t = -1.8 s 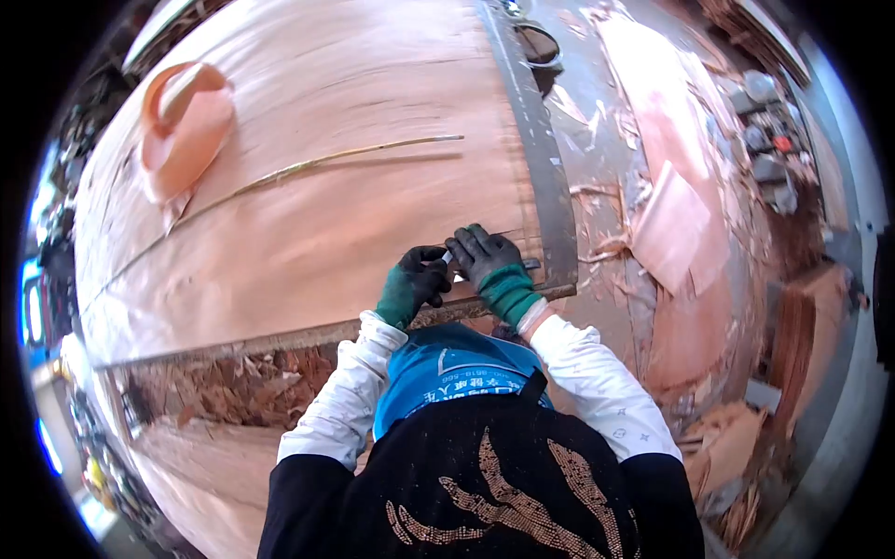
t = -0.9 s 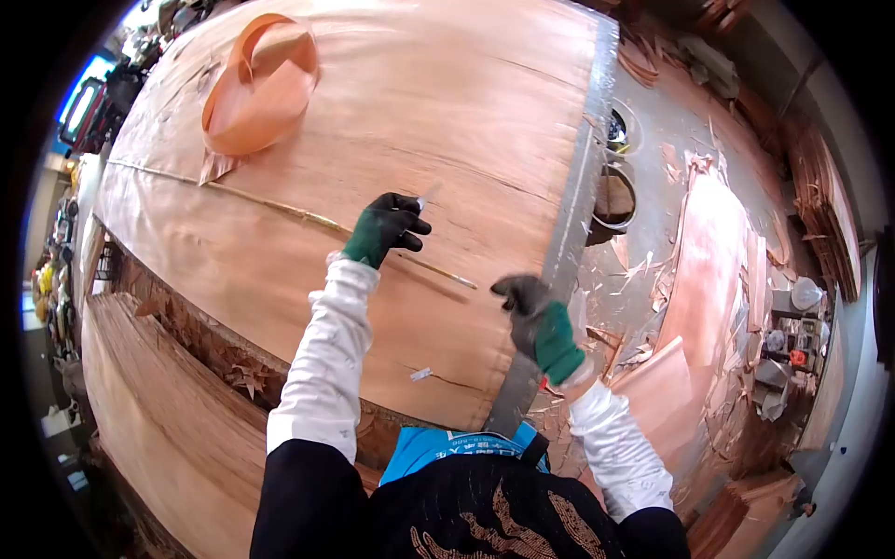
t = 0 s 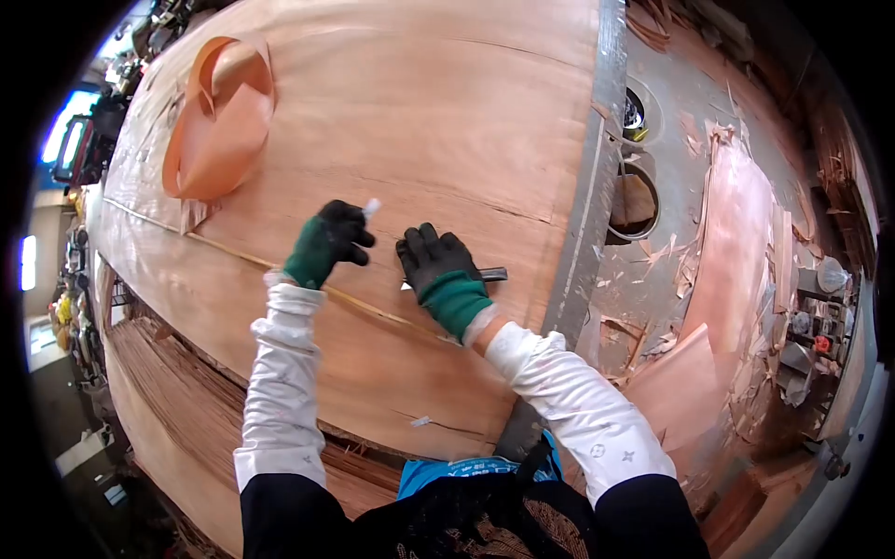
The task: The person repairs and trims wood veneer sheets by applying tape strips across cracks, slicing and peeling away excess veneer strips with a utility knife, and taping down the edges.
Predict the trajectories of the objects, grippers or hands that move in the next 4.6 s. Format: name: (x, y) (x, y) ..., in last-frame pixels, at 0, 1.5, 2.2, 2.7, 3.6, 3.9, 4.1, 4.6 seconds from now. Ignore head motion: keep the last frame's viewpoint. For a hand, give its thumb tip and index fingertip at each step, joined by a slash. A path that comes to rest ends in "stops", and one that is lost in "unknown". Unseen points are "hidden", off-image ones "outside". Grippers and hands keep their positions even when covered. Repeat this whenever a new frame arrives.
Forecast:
short white tape strip: (371, 208) (469, 207) stops
left hand: (361, 220)/(361, 215) (390, 356)/(361, 330) (493, 429)/(478, 417) (525, 424)/(503, 411) (624, 352)/(616, 348) (590, 350)/(570, 356) (587, 347)/(565, 351) (561, 356)/(551, 350)
right hand: (419, 268)/(409, 242) (524, 284)/(494, 251) (638, 451)/(630, 436) (696, 433)/(690, 428) (742, 258)/(734, 257) (745, 252)/(737, 253) (748, 276)/(739, 279) (619, 340)/(605, 346)

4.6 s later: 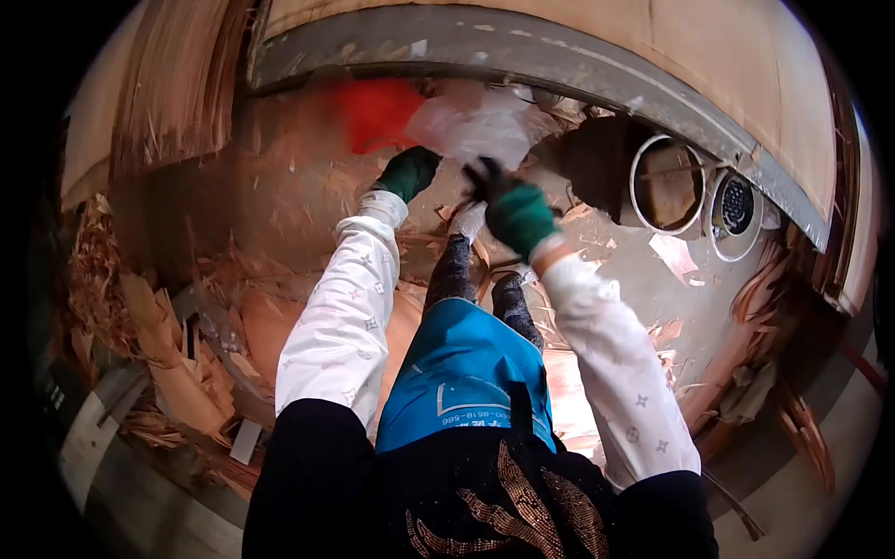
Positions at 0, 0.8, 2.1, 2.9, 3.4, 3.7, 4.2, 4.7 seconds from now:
long white tape strip: hidden hidden (701, 378) (682, 206) (730, 276) (747, 365) hidden hidden
left hand: (429, 156)/(434, 144) (470, 120)/(455, 98) (696, 388)/(686, 372) (662, 256)/(696, 213) (664, 254)/(691, 220) (703, 283)/(702, 255) (803, 376)/(808, 365) (844, 338)/(841, 332)
right hand: (493, 196)/(479, 176) (520, 141)/(511, 112) (702, 377)/(713, 356) (693, 215)/(688, 217) (763, 332)/(764, 327) (767, 388)/(766, 387) (801, 371)/(805, 363) (840, 337)/(839, 328)

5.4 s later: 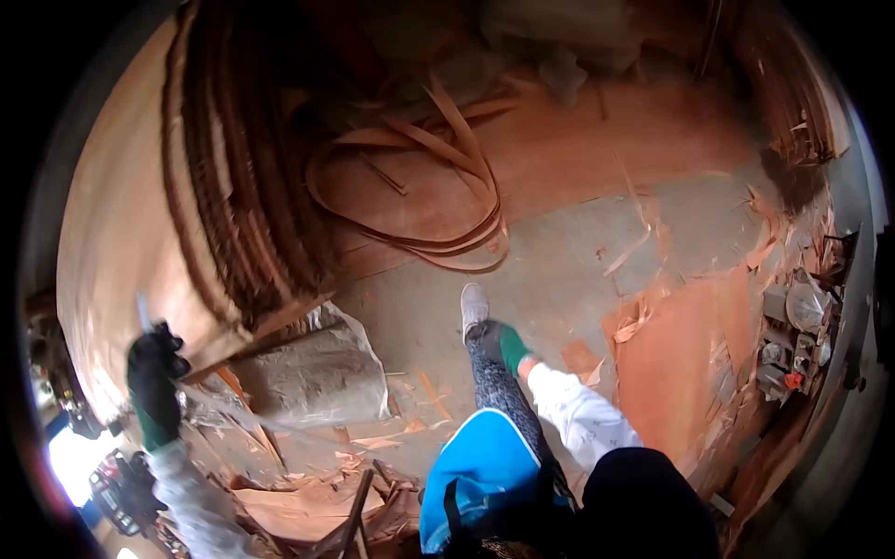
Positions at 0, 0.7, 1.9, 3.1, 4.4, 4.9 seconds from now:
dark utility knife: hidden hidden (486, 157) (537, 133) hidden hidden
long white tape strip: (145, 316) hidden (199, 272) (203, 279) hidden hidden
long narrow veneer strip: (468, 147) (453, 115) (437, 72) (506, 68) outside outside
left hand: (149, 338)/(159, 325) (169, 262)/(169, 263) (194, 214)/(198, 222) (197, 211)/(198, 221) (353, 349)/(345, 358) (345, 461)/(338, 464)
right hand: (474, 338)/(470, 333) (471, 158)/(479, 154) (472, 109)/(472, 112) (518, 135)/(523, 129) outside outside

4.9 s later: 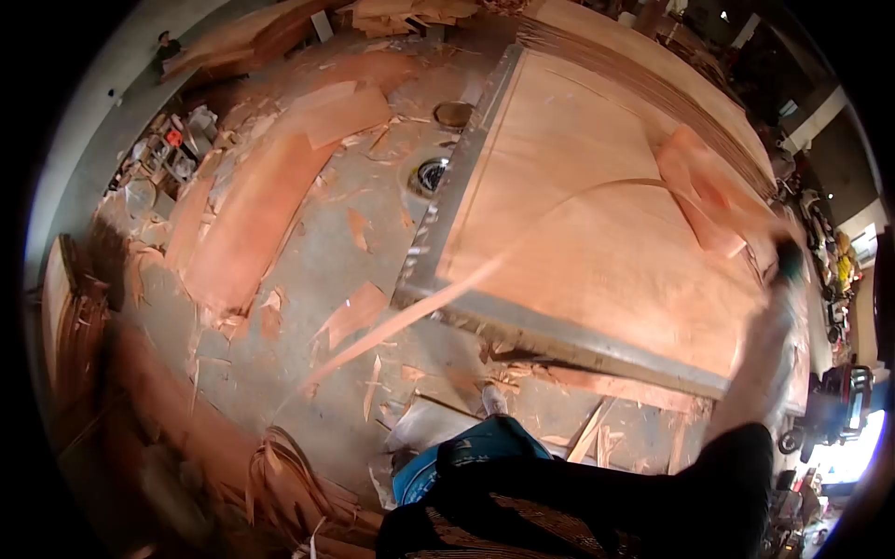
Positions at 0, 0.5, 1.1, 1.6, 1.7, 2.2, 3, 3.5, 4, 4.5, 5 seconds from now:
long white tape strip: hidden (356, 483) (420, 442) (486, 321) (511, 306) (518, 314) (487, 307) (442, 324) (457, 302) (443, 291) (450, 283)
long narrow veneer strip: (510, 252) (612, 195) (577, 189) (652, 234) (657, 233) (666, 226) (661, 239) (645, 231) (645, 230) (648, 229) (651, 227)
left hand: (298, 504)/(303, 507) (286, 463)/(291, 460) (389, 467)/(397, 464) (489, 341)/(482, 319) (513, 324)/(505, 301) (515, 324)/(508, 302) (490, 319)/(491, 310) (449, 339)/(448, 326) (451, 311)/(447, 293) (439, 301)/(447, 295) (445, 294)/(441, 277)
right hand: (748, 250)/(753, 238) (701, 234)/(707, 218) (494, 210)/(491, 208) (626, 354)/(629, 354) (632, 355)/(635, 353) (651, 354)/(648, 340) (520, 302)/(514, 281) (484, 299)/(480, 280) (478, 297)/(478, 283) stops

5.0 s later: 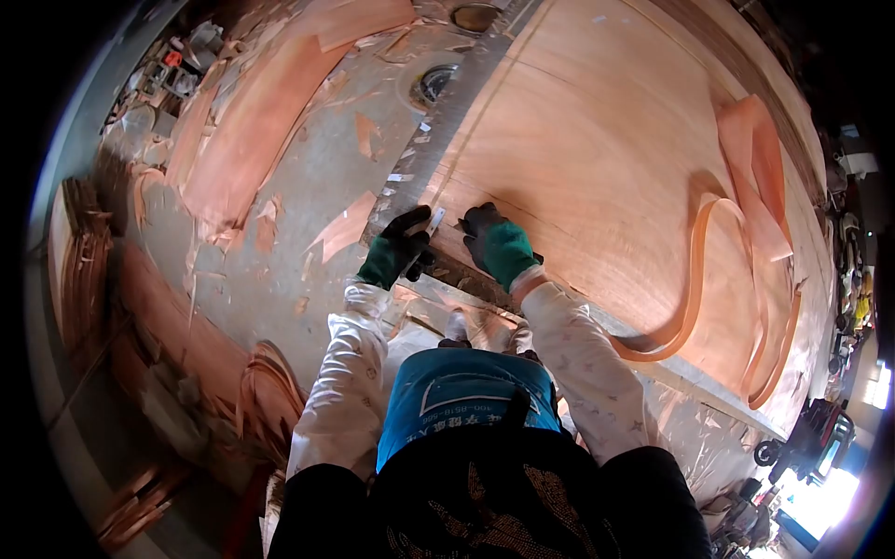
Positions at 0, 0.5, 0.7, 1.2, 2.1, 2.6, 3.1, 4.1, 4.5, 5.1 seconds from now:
dark utility knife: hidden (493, 266) (532, 283) hidden hidden hidden hidden hidden (616, 354) (617, 347)
long white tape strip: (435, 222) (375, 275) (430, 279) (440, 285) (425, 219) (534, 293) (536, 290) (568, 290) (564, 290) (573, 290)
long narrow veneer strip: (706, 210) (718, 213) (736, 226) (741, 229) (758, 256) (751, 263) (749, 266) (743, 256) stops
left hand: (425, 236)/(425, 213) (361, 233)/(363, 230) (413, 230)/(414, 231) (438, 240)/(434, 235) (421, 231)/(424, 229) (521, 312)/(523, 297) (533, 309)/(531, 287) (564, 294)/(558, 289) (559, 294)/(556, 288) (559, 300)/(556, 291)
right hand: (466, 238)/(466, 222) (427, 246)/(427, 222) (480, 266)/(473, 242) (684, 362)/(688, 346) (656, 381)/(672, 361) (665, 379)/(683, 363) (675, 389)/(692, 367) (593, 343)/(586, 321) (580, 328)/(575, 317) (577, 320)/(574, 312)

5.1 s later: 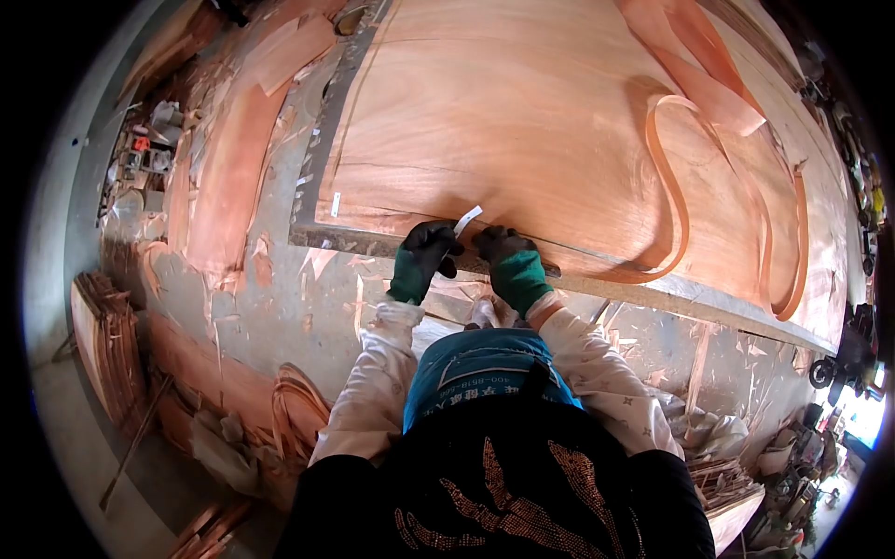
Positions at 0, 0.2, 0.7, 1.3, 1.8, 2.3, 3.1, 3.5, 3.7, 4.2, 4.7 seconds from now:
long white tape strip: (466, 221) (465, 222) hidden hidden hidden hidden (701, 419) (706, 408) (708, 403) (714, 386) (708, 372)
long narrow veneer strip: (653, 110) (653, 109) (653, 107) (716, 123) (765, 172) (728, 149) (738, 274) (746, 282) (748, 295) (728, 300) (777, 339)
left hand: (448, 235)/(450, 227) (452, 234)/(453, 225) (454, 253)/(451, 229) (384, 307)/(385, 312) (550, 375)/(543, 378) (624, 345)/(613, 355) (696, 403)/(693, 406) (710, 395)/(707, 394) (708, 393)/(705, 392) (715, 396)/(710, 391) (709, 381)/(705, 378)
right hand: (489, 252)/(483, 244) (493, 250)/(486, 240) (469, 246)/(463, 222) (663, 238)/(665, 210) (782, 316)/(782, 305) (835, 349)/(836, 340) (834, 346)/(835, 339) (842, 347)/(843, 340) (843, 348)/(843, 342) (824, 339)/(824, 332) (809, 327)/(811, 308)

